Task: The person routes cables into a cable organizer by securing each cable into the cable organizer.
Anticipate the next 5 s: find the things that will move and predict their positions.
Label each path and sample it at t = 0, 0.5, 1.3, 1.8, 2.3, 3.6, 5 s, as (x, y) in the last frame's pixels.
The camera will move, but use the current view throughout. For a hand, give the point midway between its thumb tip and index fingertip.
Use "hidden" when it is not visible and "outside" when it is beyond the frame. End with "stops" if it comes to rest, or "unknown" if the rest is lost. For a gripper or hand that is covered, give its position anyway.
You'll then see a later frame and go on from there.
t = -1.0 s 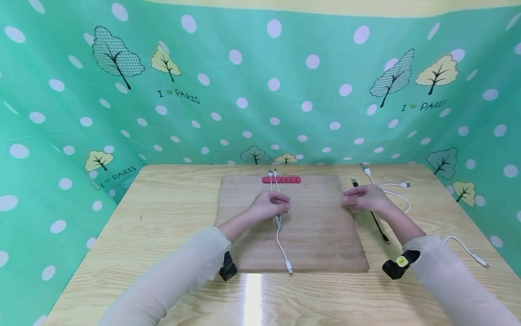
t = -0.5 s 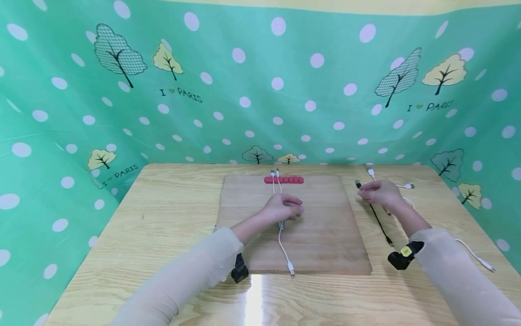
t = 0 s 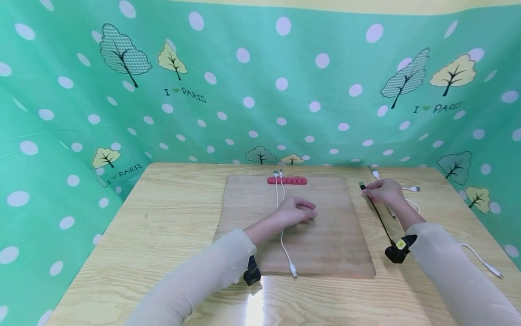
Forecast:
short black cable: (378, 213) (377, 211) (377, 212) (374, 213) (368, 217) (342, 205) (299, 201)
left hand: (315, 212) (321, 213) (329, 212) (335, 211) (342, 209) (344, 223) (299, 222)
right hand: (364, 191) (364, 192) (362, 192) (359, 189) (355, 187) (337, 171) (297, 171)

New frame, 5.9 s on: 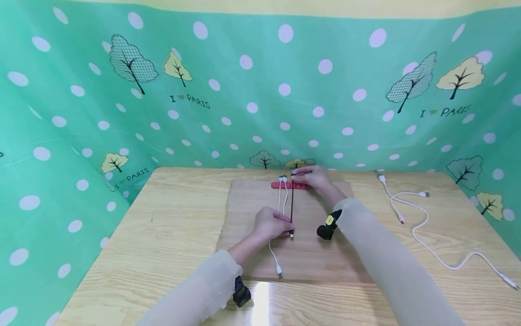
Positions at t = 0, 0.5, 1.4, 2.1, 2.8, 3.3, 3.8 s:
left hand: (291, 227) (291, 225) (290, 232) (290, 223) (300, 216) (305, 213) (311, 213)
right hand: (291, 175) (288, 176) (289, 176) (301, 176) (331, 178) (360, 177) (386, 179)

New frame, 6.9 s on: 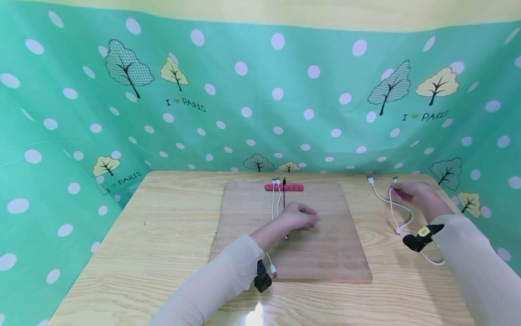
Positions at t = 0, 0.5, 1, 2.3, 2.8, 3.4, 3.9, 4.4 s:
short white cable: (392, 206) (385, 204) (379, 202) (360, 203) (357, 201) (350, 205) (338, 206) (326, 205)
left hand: (317, 218) (312, 218) (320, 218) (350, 219) (353, 223) (347, 232) (337, 236) (325, 233)

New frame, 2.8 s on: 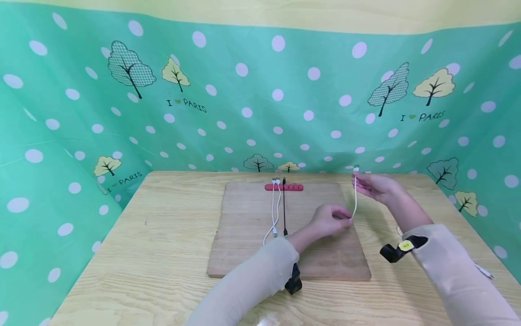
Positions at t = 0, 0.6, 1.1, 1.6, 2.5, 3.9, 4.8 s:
short white cable: (356, 199) (349, 203) (337, 204) (326, 203) (300, 198) (288, 204) (290, 204)
left hand: (352, 222) (346, 230) (336, 235) (324, 232) (297, 224) (287, 226) (287, 232)
right hand: (352, 176) (345, 177) (336, 176) (323, 173) (303, 172) (285, 179) (301, 176)

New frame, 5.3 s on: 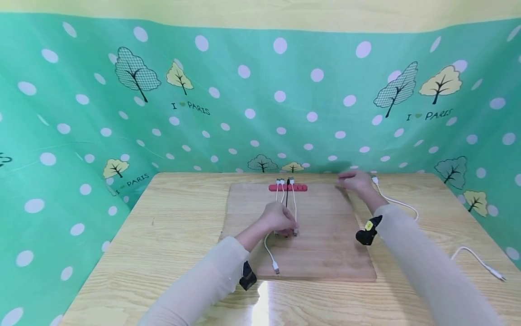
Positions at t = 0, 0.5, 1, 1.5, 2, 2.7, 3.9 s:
long white cable: (417, 217) (417, 217) (387, 195) (388, 195) (388, 195) (412, 247) (398, 267)
left hand: (294, 228) (297, 222) (300, 223) (300, 226) (302, 225) (310, 221) (322, 213)
right hand: (336, 178) (360, 176) (377, 183) (379, 188) (378, 189) (374, 186) (359, 179)

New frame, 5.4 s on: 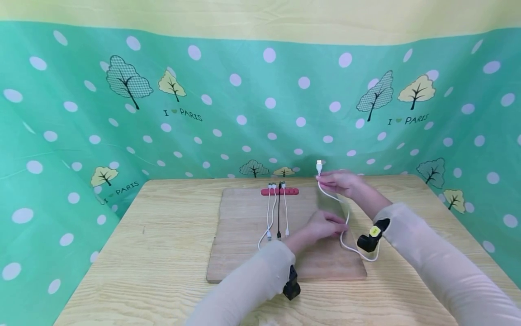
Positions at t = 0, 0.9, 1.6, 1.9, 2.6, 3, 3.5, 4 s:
long white cable: (343, 242) (328, 254) (312, 257) (306, 257) (304, 261) (301, 261) (301, 258) hidden
left hand: (347, 229) (331, 242) (309, 245) (302, 248) (298, 251) (296, 249) (293, 246) unknown
right hand: (317, 178) (315, 172) (309, 172) (300, 175) (290, 180) (287, 181) (285, 183) unknown

